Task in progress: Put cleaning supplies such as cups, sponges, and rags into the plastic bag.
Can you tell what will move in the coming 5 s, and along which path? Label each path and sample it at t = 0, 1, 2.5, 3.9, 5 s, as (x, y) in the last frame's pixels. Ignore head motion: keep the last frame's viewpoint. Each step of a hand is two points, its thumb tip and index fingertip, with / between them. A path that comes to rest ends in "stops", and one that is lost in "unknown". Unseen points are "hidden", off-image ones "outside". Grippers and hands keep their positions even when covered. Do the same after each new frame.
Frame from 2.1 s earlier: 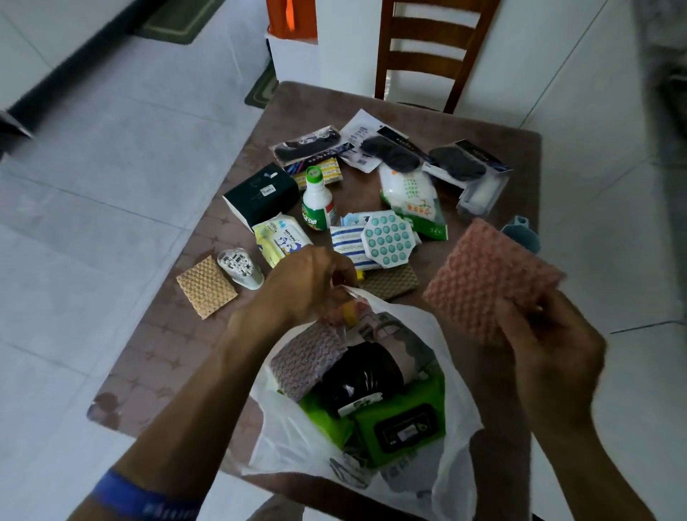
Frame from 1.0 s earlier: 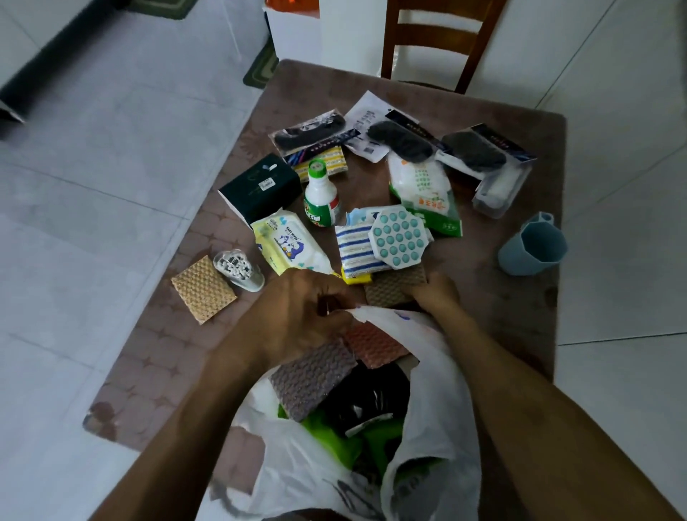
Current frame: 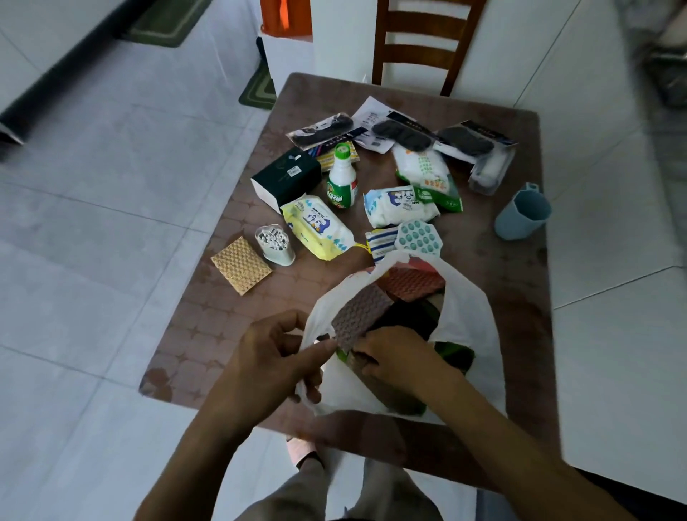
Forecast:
white plastic shopping bag: (403, 344) (413, 336) (423, 359) (401, 337) (417, 296)
brown woven sponge: (389, 387) (376, 337) stops
teal dotted octagonal pad: (419, 238) (415, 253) (430, 326) stops
left hand: (329, 339)/(332, 335) (384, 273)/(392, 258) (348, 280)/(388, 265) (351, 377)/(343, 370) (337, 281)/(337, 282)
right hand: (357, 357)/(354, 349) (410, 239)/(407, 229) (510, 307)/(512, 274) (494, 303)/(485, 321) (506, 234)/(537, 200)

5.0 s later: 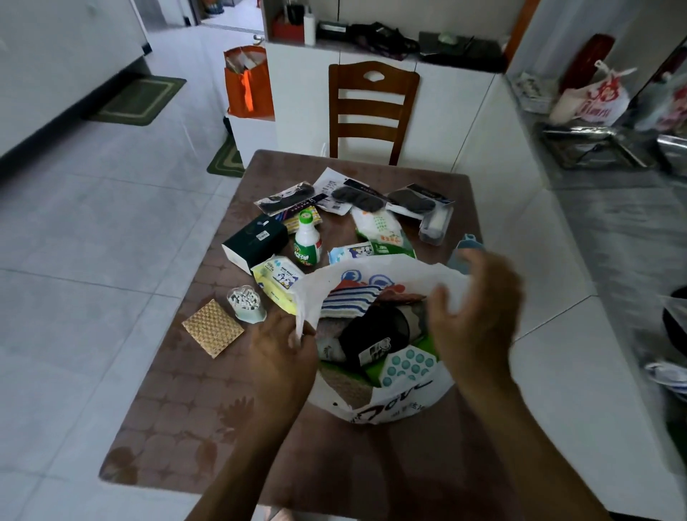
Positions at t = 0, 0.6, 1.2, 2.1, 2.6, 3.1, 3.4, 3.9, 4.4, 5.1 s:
white plastic shopping bag: (381, 342) (391, 335) (391, 335) (391, 335) (386, 320) (373, 315) (373, 315) (373, 315) (389, 335) (384, 332)
tan woven sponge: (213, 328) (213, 328) (206, 316) (363, 309) (328, 339) (343, 345) stops
pale green cotton swab container: (247, 304) (247, 304) (247, 304) (247, 304) (247, 304) (250, 299) (221, 291) (386, 277) (396, 312) (451, 344)
left hand: (305, 334)/(305, 335) (248, 327)/(253, 328) (220, 318)/(206, 317) (351, 363)/(340, 326) (282, 298)/(296, 311) (254, 302)/(249, 285) (202, 285)/(213, 282) (389, 305)/(382, 263) (408, 316)/(393, 286) (457, 346)/(444, 322)
right hand: (438, 282)/(456, 254) (351, 292)/(343, 289) (369, 317)/(359, 310) (372, 308)/(377, 294) (329, 335)/(336, 331) (374, 322)/(370, 318) (372, 310)/(366, 306) (402, 276)/(394, 251) (474, 295)/(467, 302) (497, 287)/(491, 297)

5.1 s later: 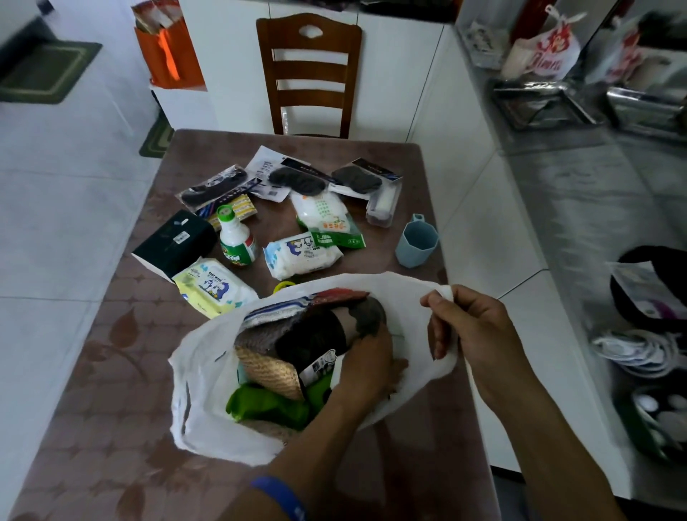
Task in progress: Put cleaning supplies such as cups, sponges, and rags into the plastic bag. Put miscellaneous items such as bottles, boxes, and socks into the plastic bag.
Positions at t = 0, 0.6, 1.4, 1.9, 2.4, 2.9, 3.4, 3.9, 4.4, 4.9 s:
white plastic shopping bag: (306, 360) (323, 359) (329, 367) (319, 362) (314, 365) (314, 365) (314, 365) (322, 371) (317, 363) (319, 360)
blue plastic cup: (416, 243) (418, 243) (246, 406) (247, 390) (235, 366) stops
yellow wet wipes pack: (215, 288) (215, 288) (215, 288) (215, 288) (215, 288) (214, 289) (187, 248) (315, 344) (363, 347) (346, 344)
left hand: (402, 352)/(387, 323) (270, 305)/(253, 281) (175, 349)/(182, 376) (166, 354)/(191, 349) (129, 326)/(171, 357) (226, 289)/(219, 297) (193, 252)/(193, 244) (315, 360)/(305, 335) (359, 360)/(335, 335) (246, 414)/(231, 370)
right hand: (430, 297)/(423, 310) (413, 269)/(415, 249) (244, 364)/(248, 371) (222, 354)/(235, 359) (260, 303)/(258, 312) (270, 239)/(264, 248) (316, 259)/(311, 257) (432, 294)/(426, 285) (389, 292)/(385, 289) (376, 279)/(367, 281)

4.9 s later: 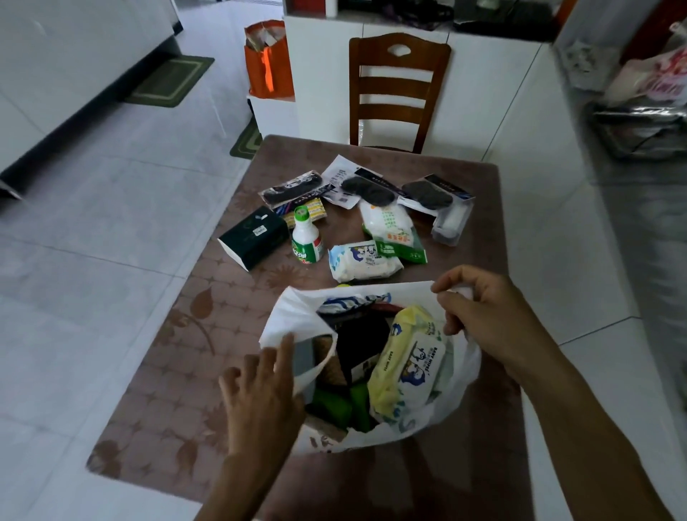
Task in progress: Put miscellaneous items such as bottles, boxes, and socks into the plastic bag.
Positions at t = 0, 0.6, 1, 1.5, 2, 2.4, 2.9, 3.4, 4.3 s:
white plastic shopping bag: (370, 363) (373, 339) (355, 343) (349, 338) (351, 335) (376, 341) (376, 343) (377, 347) (354, 351)
blue and white wet wipes pack: (364, 261) (364, 261) (364, 261) (348, 259) (356, 212) (333, 326) (322, 371) (328, 378) (310, 383)
left hand: (298, 398)/(290, 355) (278, 313)/(299, 299) (256, 300)/(272, 282) (253, 289)/(273, 268) (249, 291)/(270, 264) (265, 299)/(283, 300) (251, 313)/(269, 306) (243, 278)/(272, 301) (219, 280)/(244, 313)
right hand: (442, 293)/(433, 293) (439, 260)/(455, 263) (311, 233)/(308, 206) (348, 264)/(350, 243) (346, 223)/(366, 201) (316, 345)/(339, 292) (325, 380)/(299, 343) (336, 432)/(334, 389) (302, 376)/(305, 358)

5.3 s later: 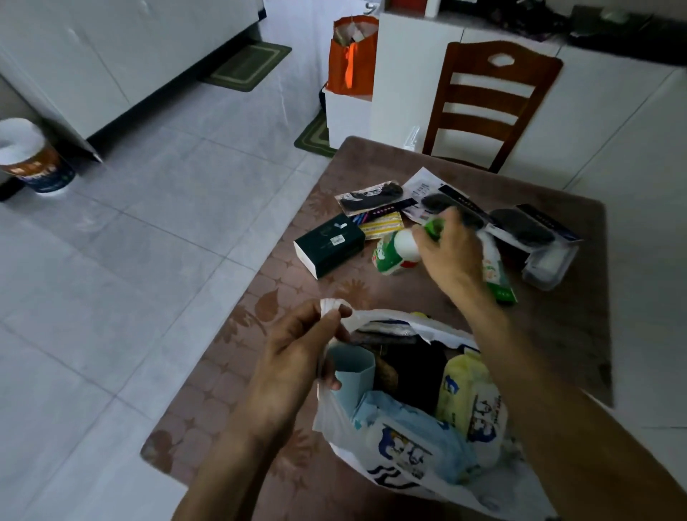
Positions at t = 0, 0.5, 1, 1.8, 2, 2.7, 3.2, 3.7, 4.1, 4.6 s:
white plastic shopping bag: (429, 408) (455, 413) (447, 403) (442, 390) (439, 398) (439, 398) (436, 398) (424, 386) (425, 367) (418, 380)
white bottle with green cap and label: (404, 247) (421, 360) (386, 335) (391, 325) stops
dark green tissue pack: (330, 245) (330, 245) (330, 245) (330, 245) (330, 245) (337, 244) (409, 230) (447, 390) (447, 371) (442, 377)
left hand: (339, 311)/(357, 317) (354, 333)/(377, 336) (349, 327)/(375, 328) (367, 307)/(371, 343) (341, 275)/(335, 333) (331, 274)/(327, 240) (384, 299)/(384, 215) (423, 419)/(443, 361) (420, 393)/(437, 352) (506, 283)/(496, 266)
right hand: (423, 229)/(441, 227) (458, 375)/(468, 367) (434, 348)/(427, 326) (589, 335)/(577, 333) (572, 332)/(586, 321) (456, 371)/(458, 344) (607, 372)/(605, 350) (620, 362)/(639, 344) (554, 329)/(568, 318) (578, 273)/(611, 276)

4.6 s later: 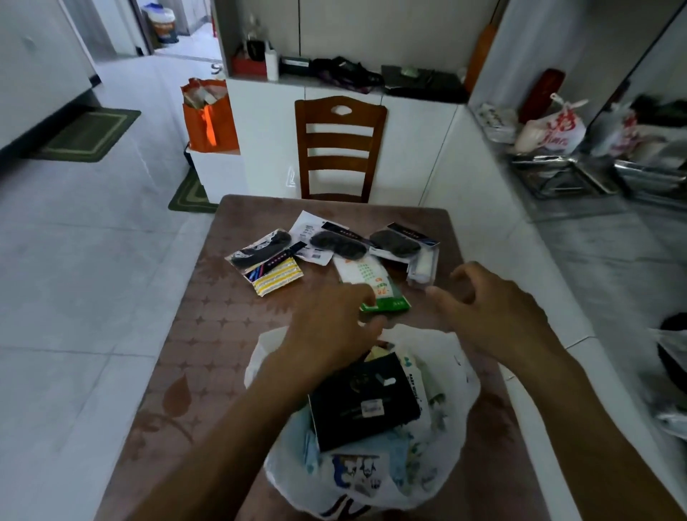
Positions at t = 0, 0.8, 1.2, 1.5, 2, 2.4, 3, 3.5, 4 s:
white plastic shopping bag: (365, 419) (365, 419) (365, 419) (365, 419) (365, 419) (365, 419) (360, 404) (363, 404) (367, 390)
packaged black eye mask: hidden (342, 241) (351, 230) (330, 210) hidden hidden hidden hidden (364, 365)
packaged black eye mask: (399, 242) (398, 237) (400, 236) (419, 238) (410, 260) (400, 284) (374, 344) (326, 355) (367, 467)
left hand: (381, 305)/(372, 293) (342, 258)/(351, 237) (345, 227)/(340, 231) (310, 196)/(314, 188) unknown
right hand: (423, 285)/(446, 278) (408, 265)/(401, 235) (419, 231)/(416, 225) (464, 220)/(454, 214) unknown

